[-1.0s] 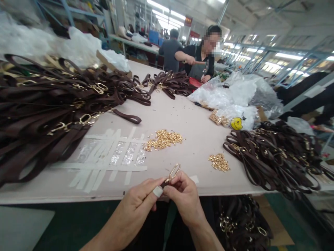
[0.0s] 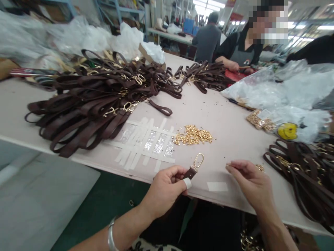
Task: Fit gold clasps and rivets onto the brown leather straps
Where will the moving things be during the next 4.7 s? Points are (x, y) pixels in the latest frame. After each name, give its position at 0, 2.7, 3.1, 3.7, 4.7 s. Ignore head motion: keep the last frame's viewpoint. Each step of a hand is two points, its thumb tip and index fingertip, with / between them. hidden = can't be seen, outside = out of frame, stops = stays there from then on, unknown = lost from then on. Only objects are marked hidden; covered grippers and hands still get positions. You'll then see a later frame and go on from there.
brown leather strap with gold clasp: (159, 108) (159, 108) (162, 109) (140, 134) (165, 176)
left hand: (194, 183)/(195, 176) (146, 113)/(151, 106) (160, 109)/(158, 106) (151, 124)/(148, 116) (172, 180)/(177, 171)

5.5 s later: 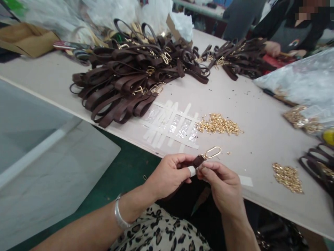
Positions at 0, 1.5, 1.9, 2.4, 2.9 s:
brown leather strap with gold clasp: (194, 165) (214, 173) (209, 174) (210, 171) (206, 170)
left hand: (201, 170)/(206, 161) (214, 175)/(219, 165) (216, 171)/(215, 165) (219, 174)/(226, 168) (215, 176)/(220, 171)
right hand: (204, 170)/(204, 167) (227, 172)/(230, 172) (280, 176)/(278, 169) (265, 171)/(266, 166) (218, 178)/(218, 174)

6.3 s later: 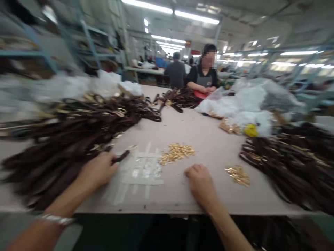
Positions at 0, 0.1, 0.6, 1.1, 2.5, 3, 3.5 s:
brown leather strap with gold clasp: (120, 158) (119, 160) (158, 200) (164, 209) (173, 206) (169, 206) (173, 203)
small gold rivet cap: hidden hidden hidden hidden hidden (216, 178) (209, 182)
left hand: (123, 161)/(122, 160) (117, 165)/(119, 163) (158, 213)/(168, 189) (162, 221)/(176, 195) (179, 211)/(181, 201) (176, 210)/(178, 202) (180, 208)/(181, 201)
right hand: (188, 174)/(185, 177) (188, 175)/(185, 177) (171, 198)/(171, 197) (172, 206)/(173, 205) (227, 169)/(224, 165) (220, 179)/(217, 172) (209, 184)/(210, 182)

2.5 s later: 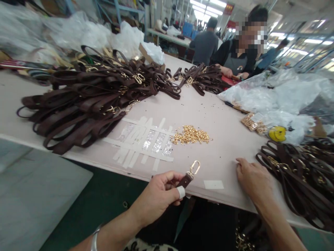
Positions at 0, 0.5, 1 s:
small gold rivet cap: hidden (226, 170) (219, 173)
right hand: (239, 165)/(237, 160) (231, 173)/(228, 166) (220, 174)/(220, 173)

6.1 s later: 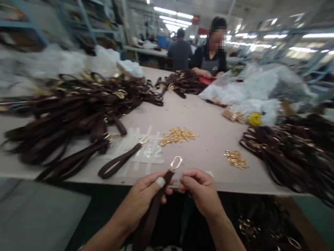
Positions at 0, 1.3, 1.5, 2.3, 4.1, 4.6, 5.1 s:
brown leather strap with gold clasp: (156, 202) (169, 186) (166, 188) (168, 190) (297, 146) hidden hidden
brown leather strap with gold clasp: (123, 159) (123, 159) (123, 159) (123, 159) (127, 146) (115, 147) (103, 165)
left hand: (167, 178)/(172, 177) (169, 183)/(175, 177) (169, 178)/(172, 175) (171, 187)/(172, 183) (128, 150)/(124, 151) (118, 151)/(120, 151) (126, 166)/(128, 156)
right hand: (176, 176)/(176, 177) (179, 180)/(183, 179) (215, 157)/(213, 152) (179, 184)/(180, 181) (297, 141)/(300, 142) (177, 156)/(172, 151) (159, 155)/(157, 148)

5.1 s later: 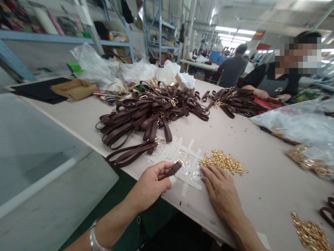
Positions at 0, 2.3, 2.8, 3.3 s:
right hand: (204, 177)/(202, 167) (229, 170)/(225, 161) unknown

